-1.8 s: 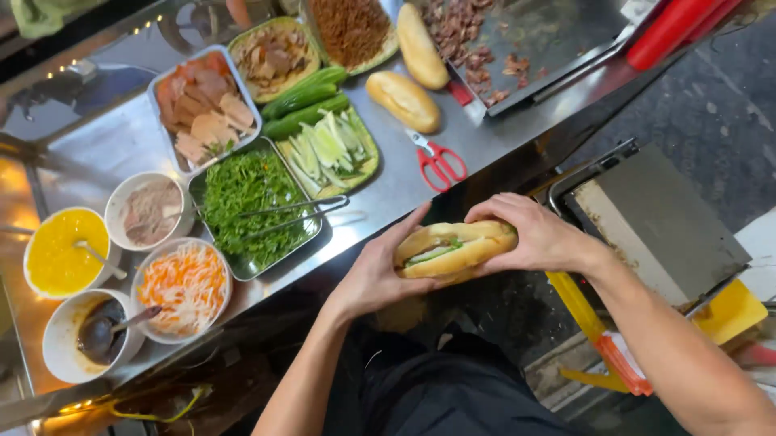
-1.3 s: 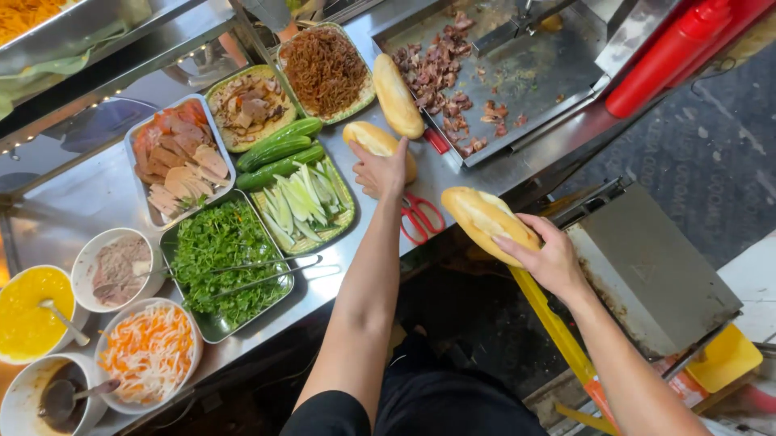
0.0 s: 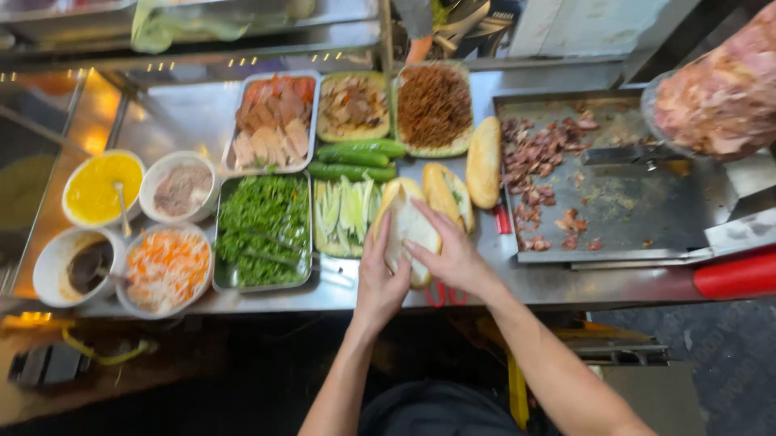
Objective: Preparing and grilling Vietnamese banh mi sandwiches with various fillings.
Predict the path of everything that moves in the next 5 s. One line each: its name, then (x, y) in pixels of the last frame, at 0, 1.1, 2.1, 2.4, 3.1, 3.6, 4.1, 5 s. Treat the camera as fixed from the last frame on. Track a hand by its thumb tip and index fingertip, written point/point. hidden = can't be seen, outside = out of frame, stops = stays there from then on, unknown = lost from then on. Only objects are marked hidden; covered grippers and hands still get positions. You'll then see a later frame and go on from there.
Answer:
split baguette roll: (410, 230) outside outside outside outside outside outside outside
metal butter spoon: (122, 208) (122, 208) (76, 202) (79, 216) (69, 270) (36, 292) (48, 184) (48, 184)
metal pâté spoon: (145, 209) (145, 209) (145, 209) (145, 209) (145, 209) (145, 209) (145, 209) (168, 173)
left hand: (402, 263)/(387, 212) (43, 330)/outside outside (2, 319)/outside (34, 281)/outside (23, 291)/outside (26, 267)/outside (63, 259)/outside
right hand: (409, 246)/(411, 204) (184, 242)/(192, 207) (11, 207)/(15, 207) (24, 214)/(28, 216) (54, 264)/(44, 265) (41, 288)/(28, 289) (155, 206)/(160, 171) (163, 177)/(169, 178)

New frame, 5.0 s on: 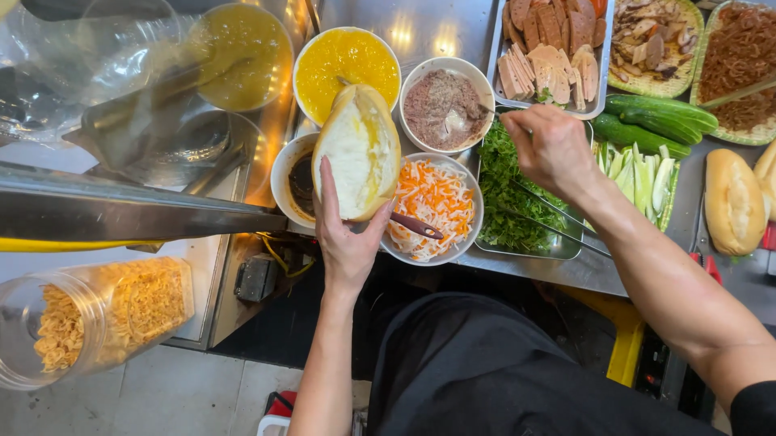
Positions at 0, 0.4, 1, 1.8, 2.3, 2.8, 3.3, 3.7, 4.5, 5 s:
split baguette roll: (358, 151) (366, 153) (391, 104) (373, 122) (432, 159) (455, 160) (405, 164) (395, 178) (386, 159) (390, 154)
metal pâté spoon: (491, 111) (472, 149) (450, 183) (434, 189) (495, 121) (495, 121) (495, 121) (483, 87) (473, 137) (470, 161)
left hand: (393, 207)/(326, 161) (401, 207)/(334, 157) (416, 170)/(360, 109) (401, 190)/(337, 133) (446, 242)/(395, 140) (419, 150)/(374, 112) (413, 216)/(409, 165) (427, 232)/(386, 175) (409, 217)/(370, 146) (399, 224)/(365, 147)
right hand: (507, 125)/(505, 125) (488, 147)/(479, 149) (483, 213)/(472, 204) (468, 224)/(459, 220) (506, 118)/(519, 72) (496, 150)/(463, 146) (502, 151)/(524, 95) (502, 98)/(495, 92) (518, 130)/(502, 128) (515, 155)/(504, 166)

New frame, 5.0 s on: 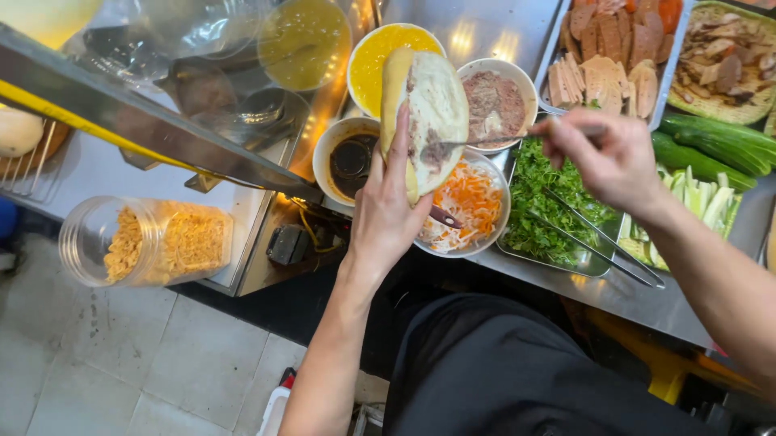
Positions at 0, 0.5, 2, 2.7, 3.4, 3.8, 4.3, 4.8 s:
split baguette roll: (424, 124) (416, 133) (725, 283) outside outside outside outside outside
metal pâté spoon: (503, 139) (541, 64) (545, 136) stops
left hand: (426, 197)/(400, 112) (414, 209)/(395, 132) (686, 329)/(715, 259) outside outside outside outside outside/(769, 336)
right hand: (551, 137)/(539, 148) (585, 67)/(564, 68) outside outside outside outside outside outside

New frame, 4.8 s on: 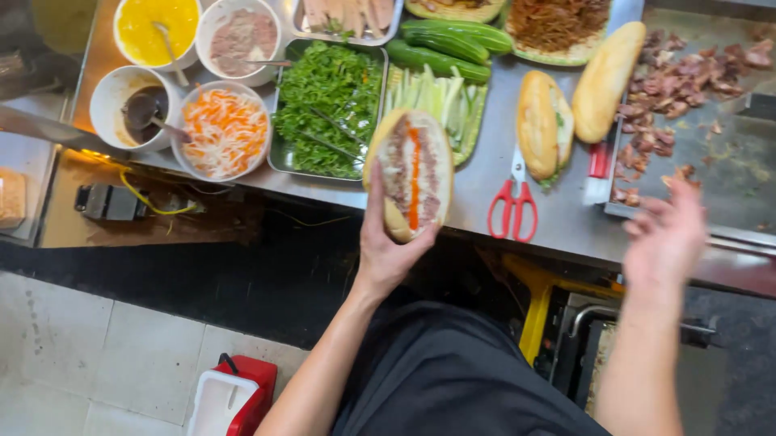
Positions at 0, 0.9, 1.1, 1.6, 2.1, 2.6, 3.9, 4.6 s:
split baguette roll: (410, 173) (279, 139) (294, 116) (280, 100) (272, 141) (314, 110) (326, 119) (282, 48)
metal tongs: (333, 137) (362, 128) (347, 108) (326, 139) (361, 134) (333, 162) (403, 129) (397, 37)
left hand: (442, 233)/(378, 163) (310, 180)/(253, 131) (329, 155)/(266, 107) (326, 144)/(248, 97) (313, 177)/(241, 135) (353, 155)/(281, 104) (358, 163)/(301, 105) (321, 94)/(248, 42)
right hand: (689, 202)/(675, 194) (389, 151)/(397, 129) (378, 140)/(395, 117) (360, 179)/(368, 141) (390, 160)/(394, 138) (368, 195)/(375, 163) (423, 161)/(435, 138) (417, 80)/(438, 59)

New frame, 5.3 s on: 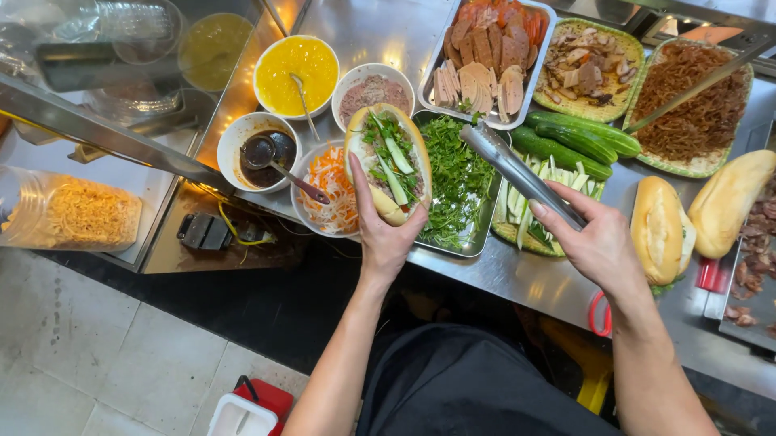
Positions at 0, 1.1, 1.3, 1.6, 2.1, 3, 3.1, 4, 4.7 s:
split baguette roll: (388, 162) (213, 243) (225, 228) (238, 216) (230, 218) (255, 244) (251, 251) (202, 222) (207, 203)
metal tongs: (524, 179) (350, 224) (337, 227) (280, 225) (309, 278) (341, 266) (352, 246) (345, 228) (307, 261)
left hand: (420, 209)/(350, 156) (258, 279)/(181, 233) (271, 262)/(188, 223) (292, 253)/(191, 212) (288, 252)/(187, 214) (254, 273)/(214, 247) (251, 278)/(214, 256) (208, 269)/(181, 211) (215, 250)/(178, 192)
right hand: (539, 212)/(547, 189) (360, 253)/(359, 224) (344, 274)/(352, 237) (290, 272)/(296, 230) (325, 327)/(328, 281) (371, 293)/(360, 256) (379, 279)/(372, 239) (352, 264)/(361, 232) (303, 293)/(316, 263)

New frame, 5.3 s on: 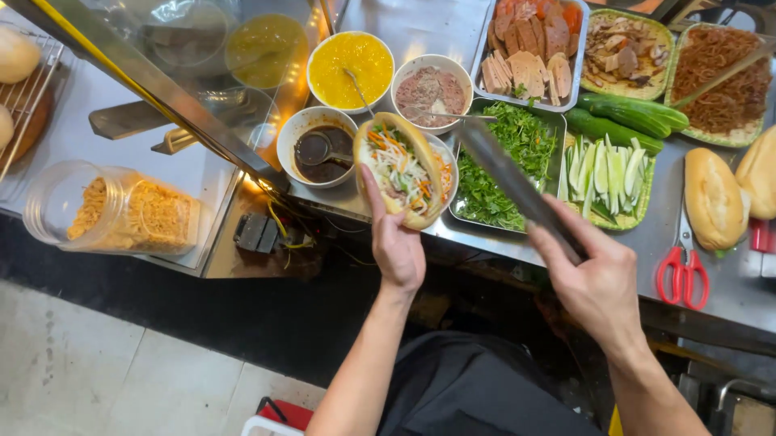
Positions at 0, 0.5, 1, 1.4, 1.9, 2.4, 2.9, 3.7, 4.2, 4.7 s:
split baguette roll: (399, 170) (282, 242) (242, 244) (254, 208) (254, 140) (237, 169) (262, 203) (622, 311) (701, 254) hidden
sauce ladle with brown handle: (327, 154) (327, 154) (328, 135) (351, 111) (384, 142) (348, 117) (345, 141) (438, 171) hidden hidden
left hand: (407, 218)/(360, 166) (296, 287)/(238, 243) (251, 287)/(211, 238) (257, 250)/(233, 198) (263, 183)/(227, 132) (250, 227)/(219, 162) (254, 249)/(225, 198) (616, 202)/(621, 198) unknown
right hand: (523, 241)/(536, 205) (404, 212)/(417, 168) (337, 138)/(337, 128) (379, 110)/(377, 99) (431, 137)/(429, 128) (409, 156)/(411, 132) (369, 163)/(369, 150) (623, 343)/(651, 301) (682, 271)/(720, 271) outside

